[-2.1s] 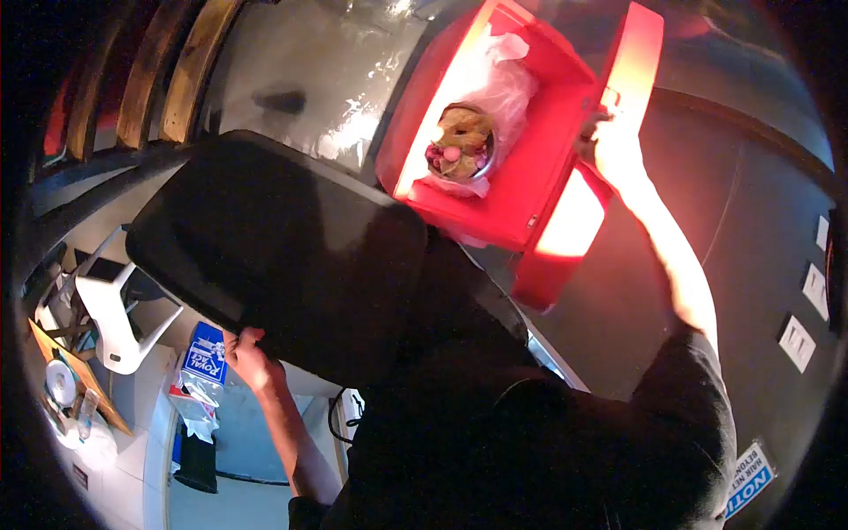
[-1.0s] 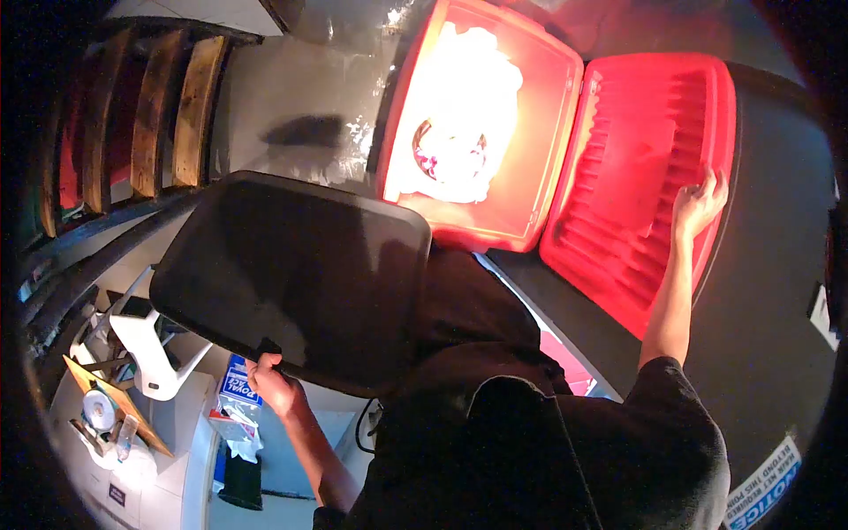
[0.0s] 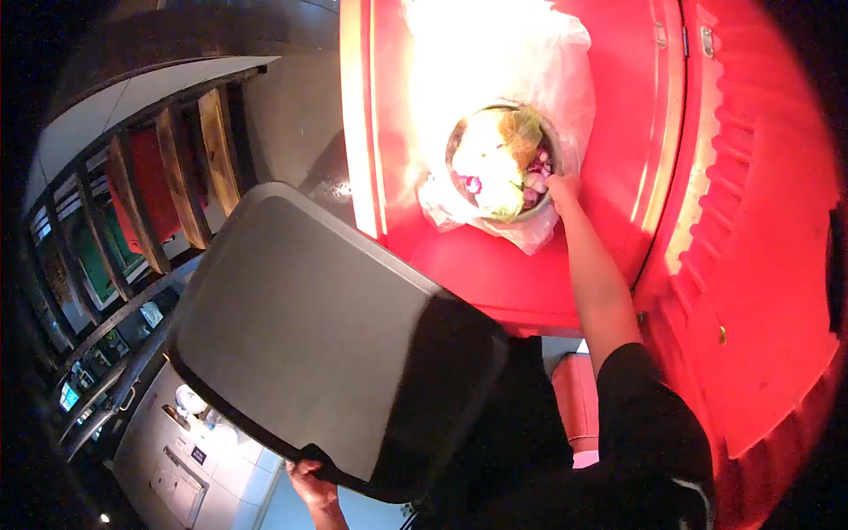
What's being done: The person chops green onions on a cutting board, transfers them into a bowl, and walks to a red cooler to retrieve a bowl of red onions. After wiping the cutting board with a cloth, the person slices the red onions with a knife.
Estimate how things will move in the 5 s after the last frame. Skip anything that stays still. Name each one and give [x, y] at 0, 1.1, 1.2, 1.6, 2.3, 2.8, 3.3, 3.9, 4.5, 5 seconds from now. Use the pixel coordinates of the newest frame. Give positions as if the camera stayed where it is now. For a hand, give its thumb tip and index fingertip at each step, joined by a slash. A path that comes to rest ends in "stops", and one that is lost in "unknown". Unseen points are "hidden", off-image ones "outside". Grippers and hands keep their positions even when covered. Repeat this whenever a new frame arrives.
black plastic tray: [329, 342] [336, 346] [331, 354] [287, 450] outside outside outside outside hidden hidden
metal colander of red onions: [501, 164] [504, 181] [511, 180] [596, 241] outside [444, 522] [435, 517] outside outside outside
green plastic bag of produce: [501, 152] [510, 164] [519, 162] [637, 212] outside [460, 527] [454, 521] outside outside outside
left hand: [313, 464]/[304, 460] [322, 448]/[309, 438] [321, 447]/[308, 436] [312, 430]/[298, 404] [345, 516]/[364, 502] [383, 503]/[399, 492] [380, 489]/[389, 487] [357, 492]/[383, 490] [529, 528]/[539, 524] [663, 528]/[674, 519]
right hand: [545, 179]/[553, 173] [530, 224]/[527, 216] [536, 235]/[531, 226] [594, 316]/[593, 295] [469, 528]/[472, 517] [460, 525]/[459, 520] outside outside outside outside/[697, 529]

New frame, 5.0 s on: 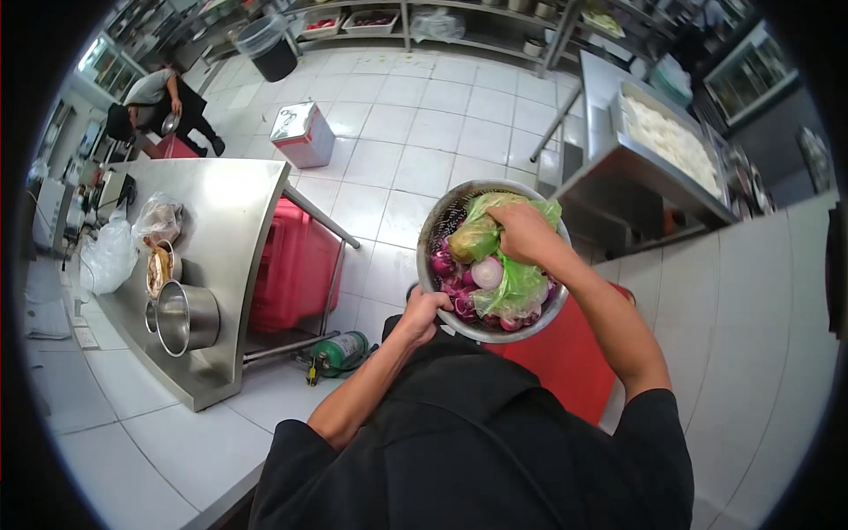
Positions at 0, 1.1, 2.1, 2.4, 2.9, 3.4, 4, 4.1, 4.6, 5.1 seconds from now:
metal colander of red onions: [493, 262] [430, 52] [377, 4] [343, 6] [308, 12] [296, 33] [302, 42] stops
green plastic bag of produce: [504, 242] [427, 25] outside outside outside [332, 16] [347, 24] [347, 21] hidden hidden
left hand: [448, 304]/[452, 288] [405, 64]/[406, 63] [355, 10]/[358, 11] [331, 11]/[331, 11] [298, 19]/[297, 19] [293, 39]/[292, 40] [295, 48]/[295, 52] stops
right hand: [505, 232]/[493, 215] [436, 20]/[437, 14] outside outside outside [335, 7]/[333, 11] [356, 15]/[354, 12] stops

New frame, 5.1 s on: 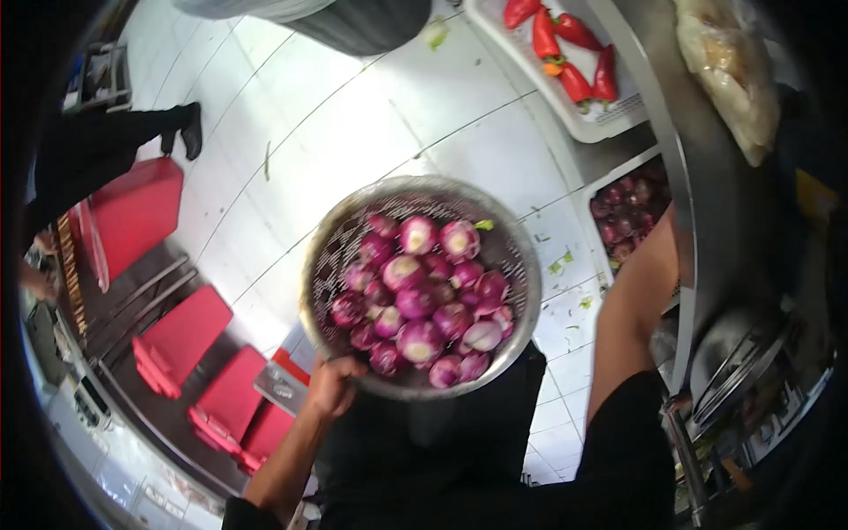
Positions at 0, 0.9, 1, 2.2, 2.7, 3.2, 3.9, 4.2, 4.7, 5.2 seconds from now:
metal colander of red onions: [420, 288] [421, 287] [420, 288] [746, 289] [793, 244] stops
orange-handled chef's knife: [770, 452] [770, 452] [770, 452] [770, 452] [754, 412] [718, 487] [677, 523] [691, 511] [673, 526] [672, 508]
yellow cloth: [757, 443] [757, 443] [757, 443] [757, 443] [757, 443] [757, 443] [721, 417] [678, 502] [727, 465] [753, 391]
left hand: [359, 366]/[359, 345] [359, 366]/[360, 344] [358, 367]/[359, 346] [667, 402]/[683, 366] [777, 330]/[760, 301] [717, 450]/[722, 432] [725, 410]/[734, 401] [677, 485]/[683, 473] [731, 455]/[741, 445] [743, 374]/[752, 368]
right hand: [681, 164]/[696, 165] [679, 161]/[694, 163] [678, 162]/[693, 165] [605, 421]/[611, 418] [715, 414]/[724, 419] [692, 467]/[695, 460] [653, 498]/[653, 500] [658, 489]/[664, 489] [620, 505]/[633, 503] [621, 498]/[629, 495]

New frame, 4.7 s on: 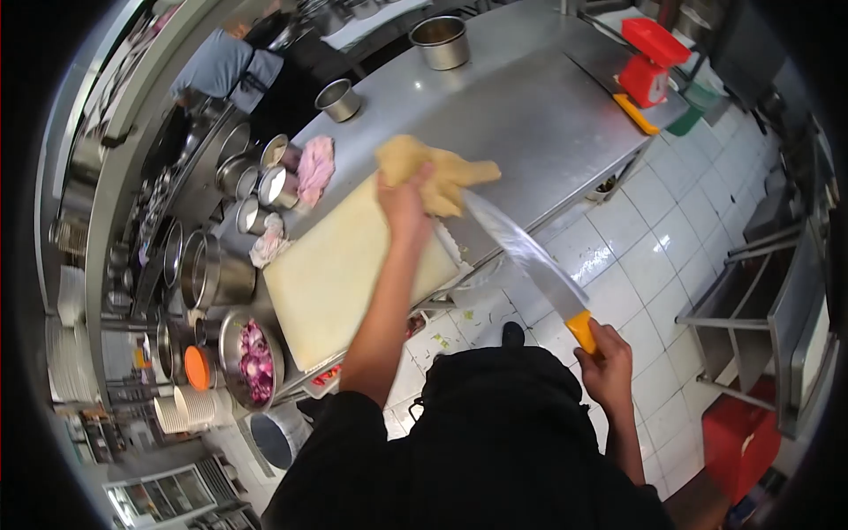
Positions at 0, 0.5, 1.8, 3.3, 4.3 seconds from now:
orange-handled chef's knife: [543, 278] [577, 242] [555, 184] [664, 248] [682, 254]
yellow cloth: [431, 172] [370, 193] [380, 270] [471, 200] [573, 290]
left hand: [428, 164]/[410, 155] [379, 209]/[368, 198] [367, 272]/[360, 260] [468, 218]/[469, 200] [572, 277]/[582, 267]
right hand: [583, 350]/[591, 317] [598, 329]/[610, 299] [576, 277]/[584, 243] [642, 339]/[660, 313] [654, 338]/[670, 315]

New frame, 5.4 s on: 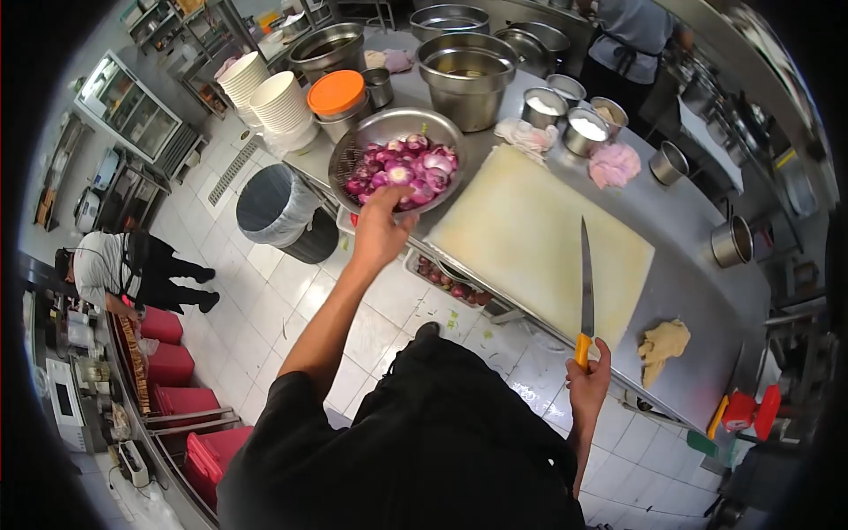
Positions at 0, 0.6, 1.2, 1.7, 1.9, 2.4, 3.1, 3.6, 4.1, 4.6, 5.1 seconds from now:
orange-handled chef's knife: [587, 298] [559, 269] [559, 269] [564, 272] [554, 262] [517, 237] [550, 235] [565, 277] [577, 295] [555, 287] [559, 282]
peeled red onion: hidden hidden [435, 165] [512, 240] [513, 245] [512, 244] [514, 242] [525, 247] [546, 238] [540, 247] [546, 256]
left hand: [417, 218]/[415, 192] [425, 201]/[421, 165] [439, 178]/[434, 159] [510, 243]/[513, 230] [514, 246]/[517, 231] [507, 240]/[510, 235] [511, 239]/[516, 228] [524, 249]/[531, 241] [551, 239]/[547, 232] [548, 241]/[542, 236] [551, 248]/[547, 253]
right hand: [572, 364]/[597, 343] [532, 326]/[559, 312] [532, 325]/[560, 309] [553, 321]/[569, 308] [544, 303]/[557, 298] [514, 273]/[526, 269] [542, 272]/[553, 269] [553, 313]/[562, 313] [562, 330]/[574, 325] [542, 323]/[554, 317] [547, 312]/[560, 307]

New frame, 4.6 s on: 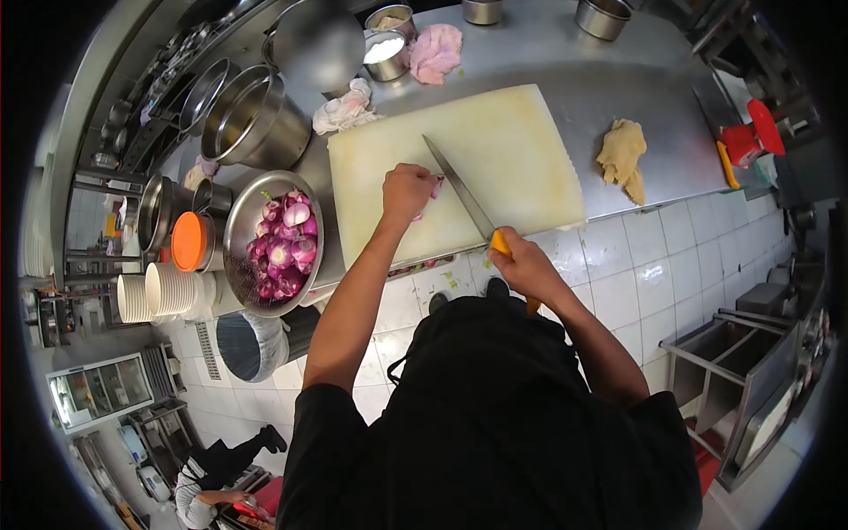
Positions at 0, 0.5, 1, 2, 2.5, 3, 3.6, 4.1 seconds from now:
orange-handled chef's knife: [474, 212] [470, 207] [444, 178] [440, 182] [445, 188] [443, 188] [441, 182] [440, 195]
peeled red onion: [435, 187] [445, 191] [448, 193] [449, 193] [449, 195] [449, 195] [448, 195] [406, 211]
left hand: [434, 178]/[427, 177] [440, 182]/[442, 189] [440, 187]/[442, 189] [436, 189]/[441, 187] [436, 190]/[441, 189] [436, 189]/[445, 188] [435, 189]/[440, 187] [376, 216]/[373, 221]
right hand: [492, 253]/[500, 234] [485, 243]/[494, 225] [460, 211]/[470, 201] [457, 215]/[464, 206] [460, 222]/[468, 212] [461, 220]/[470, 215] [458, 219]/[462, 204] [460, 231]/[469, 214]

